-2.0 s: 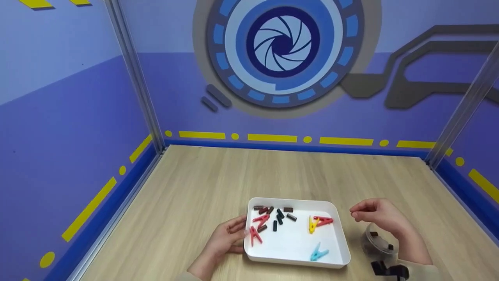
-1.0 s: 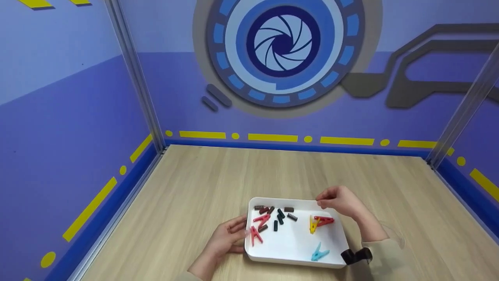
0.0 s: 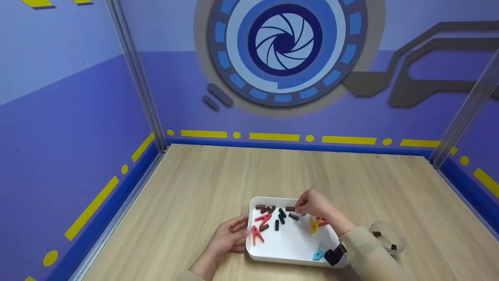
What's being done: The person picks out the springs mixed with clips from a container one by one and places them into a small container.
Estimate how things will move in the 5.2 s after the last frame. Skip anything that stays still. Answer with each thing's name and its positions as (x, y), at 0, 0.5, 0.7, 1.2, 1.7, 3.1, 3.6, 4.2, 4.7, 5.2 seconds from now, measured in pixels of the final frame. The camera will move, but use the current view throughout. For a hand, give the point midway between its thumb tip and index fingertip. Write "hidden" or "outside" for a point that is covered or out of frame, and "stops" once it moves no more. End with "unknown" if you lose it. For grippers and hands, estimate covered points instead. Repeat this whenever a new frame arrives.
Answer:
brown spring: (293, 216) (294, 217) (293, 216) (294, 217) (297, 215) (307, 216) (315, 216) (327, 216) (340, 216) (355, 218)
right hand: (299, 213) (296, 217) (295, 218) (297, 220) (301, 218) (311, 220) (318, 220) (331, 221) (343, 221) (358, 222)

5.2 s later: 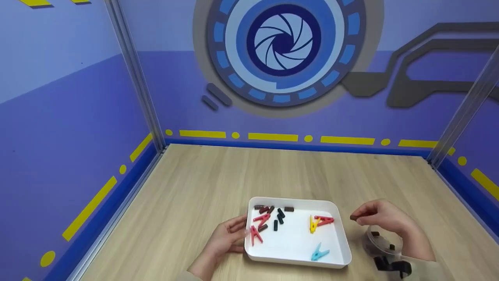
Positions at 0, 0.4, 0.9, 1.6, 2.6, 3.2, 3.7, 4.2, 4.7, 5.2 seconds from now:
brown spring: (353, 218) (366, 221) (380, 225) (381, 243) (381, 243) (381, 243) (381, 243) hidden hidden hidden
right hand: (356, 222) (369, 225) (384, 229) (385, 231) (384, 230) (369, 221) (350, 217) (332, 212) (312, 205) (297, 206)

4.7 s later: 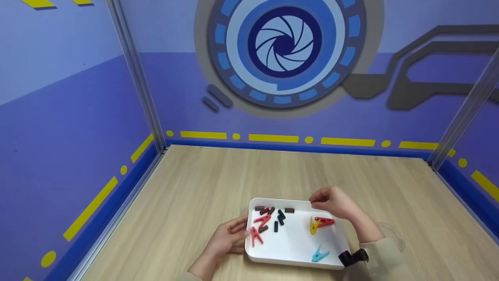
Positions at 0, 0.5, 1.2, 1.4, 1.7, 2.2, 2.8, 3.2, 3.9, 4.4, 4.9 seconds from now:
brown spring: (289, 210) (289, 210) (289, 211) (290, 214) (292, 218) (293, 217) (295, 216) (297, 215) (303, 214) (314, 213) (328, 214)
right hand: (313, 206) (298, 208) (291, 214) (292, 216) (294, 221) (295, 221) (298, 220) (300, 219) (306, 219) (316, 218) (330, 219)

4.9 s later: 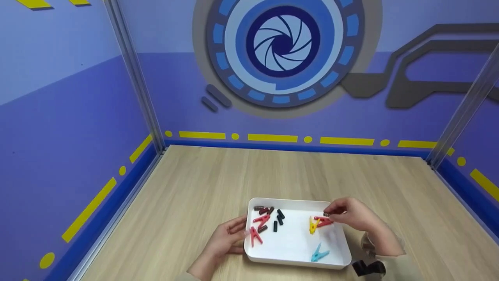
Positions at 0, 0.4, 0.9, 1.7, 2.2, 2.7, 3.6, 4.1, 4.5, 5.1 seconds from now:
brown spring: (327, 214) (338, 214) (354, 214) (377, 224) (380, 229) (380, 239) hidden hidden hidden hidden
right hand: (329, 218) (340, 218) (355, 219) (380, 227) (383, 230) (383, 231) (382, 228) (369, 223) (358, 219) (341, 213)

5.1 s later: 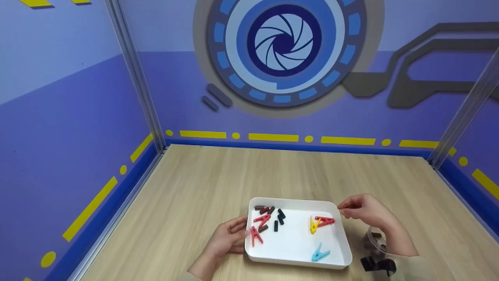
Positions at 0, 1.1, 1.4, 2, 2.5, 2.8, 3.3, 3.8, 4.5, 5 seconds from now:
black spring: (281, 213) (281, 213) (281, 213) (281, 213) (283, 214) (285, 215) (287, 214) (290, 210) (296, 210) (306, 209)
right hand: (342, 213) (299, 206) (291, 209) (285, 214) (289, 216) (291, 216) (294, 215) (296, 215) (300, 213) (310, 213)

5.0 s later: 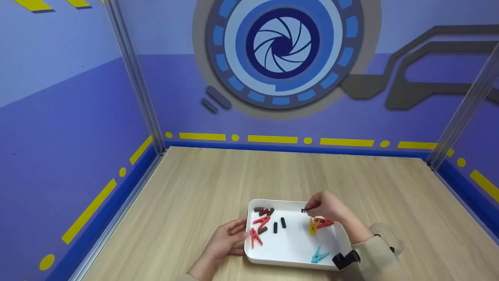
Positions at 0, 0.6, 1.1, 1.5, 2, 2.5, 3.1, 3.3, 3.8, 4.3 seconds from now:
black spring: (305, 210) (321, 211) (337, 211) (353, 213) (376, 224) (382, 234) hidden hidden hidden hidden
right hand: (309, 215) (326, 216) (342, 216) (358, 219) (381, 229) (386, 232) (385, 232) (385, 232) (375, 225) (358, 218)

